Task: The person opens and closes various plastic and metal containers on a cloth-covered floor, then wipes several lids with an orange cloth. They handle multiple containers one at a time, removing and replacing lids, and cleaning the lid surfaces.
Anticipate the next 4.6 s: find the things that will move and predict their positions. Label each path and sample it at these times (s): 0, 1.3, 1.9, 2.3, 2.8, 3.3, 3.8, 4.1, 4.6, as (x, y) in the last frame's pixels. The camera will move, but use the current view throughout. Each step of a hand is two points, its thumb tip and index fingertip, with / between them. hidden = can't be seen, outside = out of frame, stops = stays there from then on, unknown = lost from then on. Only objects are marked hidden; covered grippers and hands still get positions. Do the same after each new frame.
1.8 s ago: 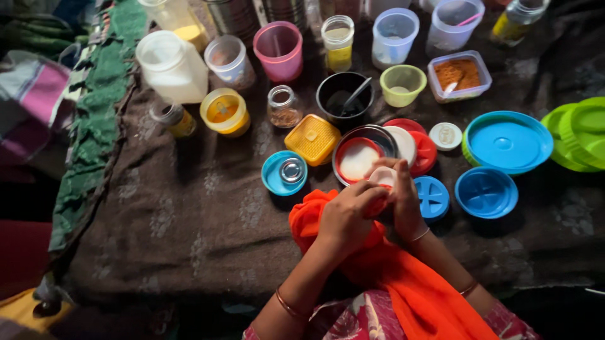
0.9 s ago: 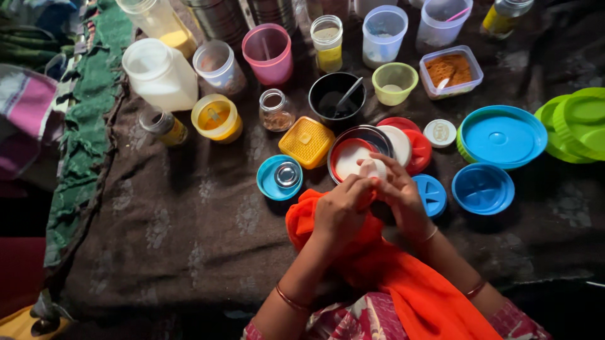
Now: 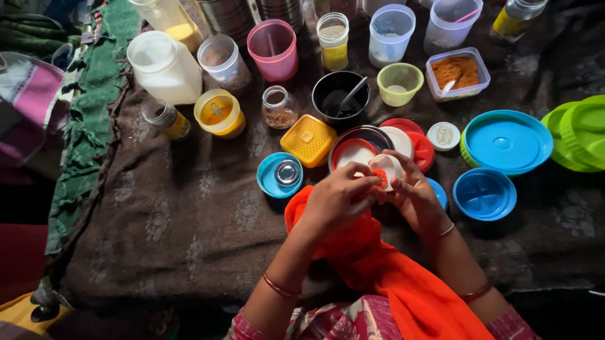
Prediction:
small white jar lid: (386, 172) (389, 161) (393, 161) (385, 165) (390, 162) (391, 160) (390, 161) (393, 157) (381, 159)
orange cloth: (357, 247) (361, 241) (359, 241) (355, 238) stops
left hand: (375, 199)/(381, 182) (387, 196)/(386, 174) (379, 184)/(384, 175) (376, 190)/(379, 179) (362, 173)/(374, 158) (373, 177)/(365, 177) (376, 171)/(377, 159) (376, 180)/(380, 167) (368, 178)/(376, 160)
right hand: (395, 179)/(384, 152) (403, 165)/(389, 144) (401, 174)/(396, 137) (390, 184)/(387, 142) (397, 178)/(392, 138) (395, 180)/(395, 134) (391, 186)/(397, 138) (396, 177)/(399, 134) (389, 169)/(385, 138)

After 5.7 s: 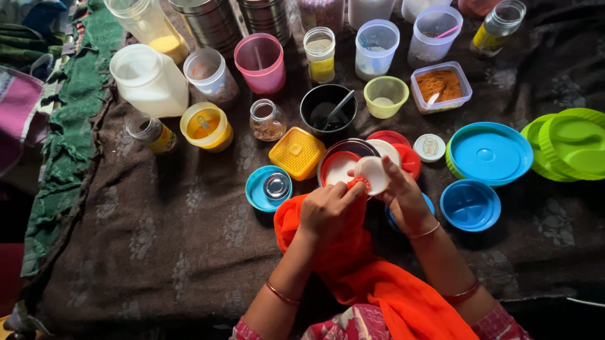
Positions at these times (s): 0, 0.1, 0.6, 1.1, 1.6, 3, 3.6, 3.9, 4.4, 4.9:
left hand: (355, 193)/(364, 180) (358, 192)/(362, 182) (360, 196)/(367, 186) (364, 198)/(367, 187) (361, 199)/(368, 188) (362, 194)/(368, 183) (362, 196)/(373, 183) (360, 197)/(375, 179) (377, 196)/(373, 173) (375, 193)/(375, 164)
right hand: (389, 161)/(363, 162) (390, 162)/(364, 157) (386, 179)/(377, 152) (388, 181)/(375, 151) (391, 170)/(369, 160) (395, 176)/(376, 154) (397, 180)/(378, 159) (400, 170)/(371, 161) (395, 179)/(378, 151) (395, 175)/(381, 149)

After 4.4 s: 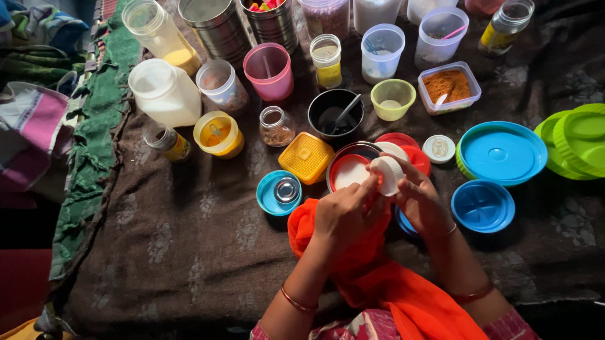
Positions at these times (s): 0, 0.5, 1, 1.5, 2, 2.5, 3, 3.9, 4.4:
small white jar lid: (387, 176) (385, 173) (387, 167) (389, 172) (382, 172) (379, 174) (375, 176) stops
left hand: (383, 198)/(378, 175) (381, 195)/(380, 166) (393, 193)/(387, 168) (393, 199)/(386, 186) (365, 186)/(362, 177) (326, 181)/(327, 187) (359, 191)/(362, 175) stops
right hand: (400, 180)/(383, 153) (401, 177)/(386, 151) (403, 174)/(389, 147) (407, 169)/(382, 150) (398, 174)/(388, 161) (396, 173)/(392, 160) (384, 189)/(383, 159) (381, 194)/(381, 160) (381, 196)/(381, 162)

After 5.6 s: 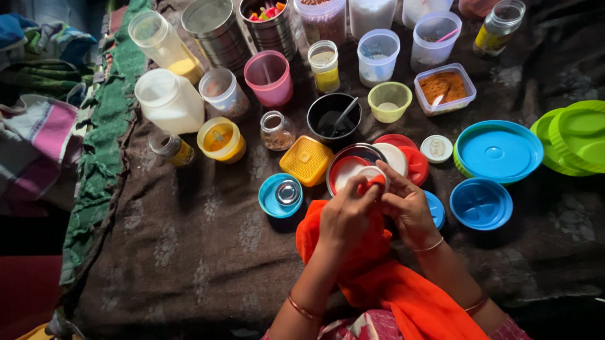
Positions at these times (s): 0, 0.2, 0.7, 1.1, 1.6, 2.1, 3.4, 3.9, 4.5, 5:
left hand: (367, 201)/(377, 183) (362, 204)/(377, 186) (350, 196)/(358, 181) (357, 205)/(368, 188) (362, 210)/(375, 191) (348, 195)/(355, 184) (370, 202)/(376, 188) (356, 194)/(361, 181) (364, 201)/(375, 183) (352, 194)/(353, 176)
right hand: (382, 198)/(379, 164) (381, 199)/(378, 165) (383, 192)/(382, 159) (398, 177)/(388, 158) (395, 177)/(387, 157) (394, 176)/(384, 158) (394, 176)/(388, 156) (394, 178)/(384, 160) (391, 178)/(382, 160) (397, 177)/(385, 162)

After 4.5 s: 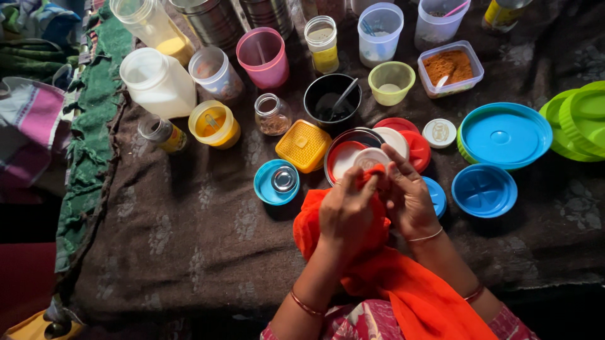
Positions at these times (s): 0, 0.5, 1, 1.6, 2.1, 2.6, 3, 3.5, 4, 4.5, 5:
small white jar lid: (372, 163) (376, 169) (370, 167) (374, 165) (375, 165) (372, 170) (361, 166) (353, 186) (354, 187) (364, 190) (367, 187)
left hand: (365, 191)/(377, 172) (353, 183)/(353, 165) (373, 198)/(379, 171) (378, 201)/(381, 182) (362, 203)/(370, 185) (350, 191)/(353, 168) (364, 201)/(369, 177) (346, 187)/(338, 174) (354, 207)/(351, 191) (371, 208)/(354, 185) (363, 215)/(364, 199)
right hand: (394, 166)/(384, 147) (400, 164)/(387, 149) (396, 169)/(386, 150) (402, 165)/(389, 148) (403, 163)/(390, 147) (399, 165)/(383, 150) (386, 166)/(374, 149) (371, 173)/(357, 164) (371, 173)/(344, 161) (383, 168)/(353, 159) (391, 164)/(360, 157)

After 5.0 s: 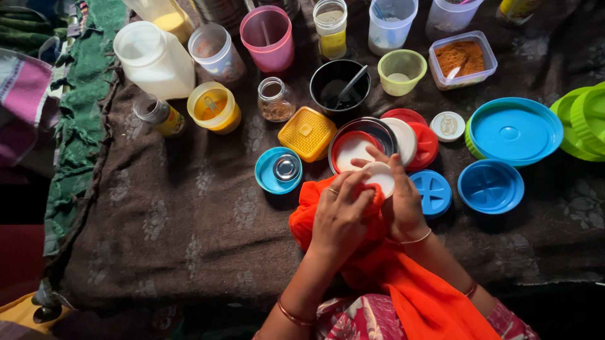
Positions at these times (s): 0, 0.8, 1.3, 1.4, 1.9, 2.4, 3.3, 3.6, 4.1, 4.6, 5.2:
small white jar lid: (377, 179) (248, 174) (231, 183) stops
orange cloth: (369, 249) (328, 222) (320, 218) (319, 218) (337, 222) (350, 230) (356, 241) stops
red-rimmed translucent lid: (355, 151) (355, 151) (355, 151) (352, 155) (359, 158) (384, 151) (358, 163) (362, 168) (372, 155) (367, 162) (366, 161)
left hand: (369, 207)/(371, 192) (251, 199)/(252, 185) (236, 196)/(233, 188) (238, 195)/(233, 187) (298, 197)/(288, 183) (336, 208)/(323, 186) (373, 191)/(357, 166) (378, 188)/(365, 159) (384, 188)/(343, 157) (380, 182)/(341, 150) (375, 180)/(347, 148)
right hand: (401, 156)/(368, 148) (393, 152)/(392, 137) (368, 151)/(375, 137) (368, 151)/(375, 138) (378, 142)/(377, 135) (405, 131)/(405, 119) (381, 175)/(374, 137) (381, 182)/(372, 143) (389, 172)/(392, 130) (382, 175)/(382, 137) (383, 176)/(383, 138)

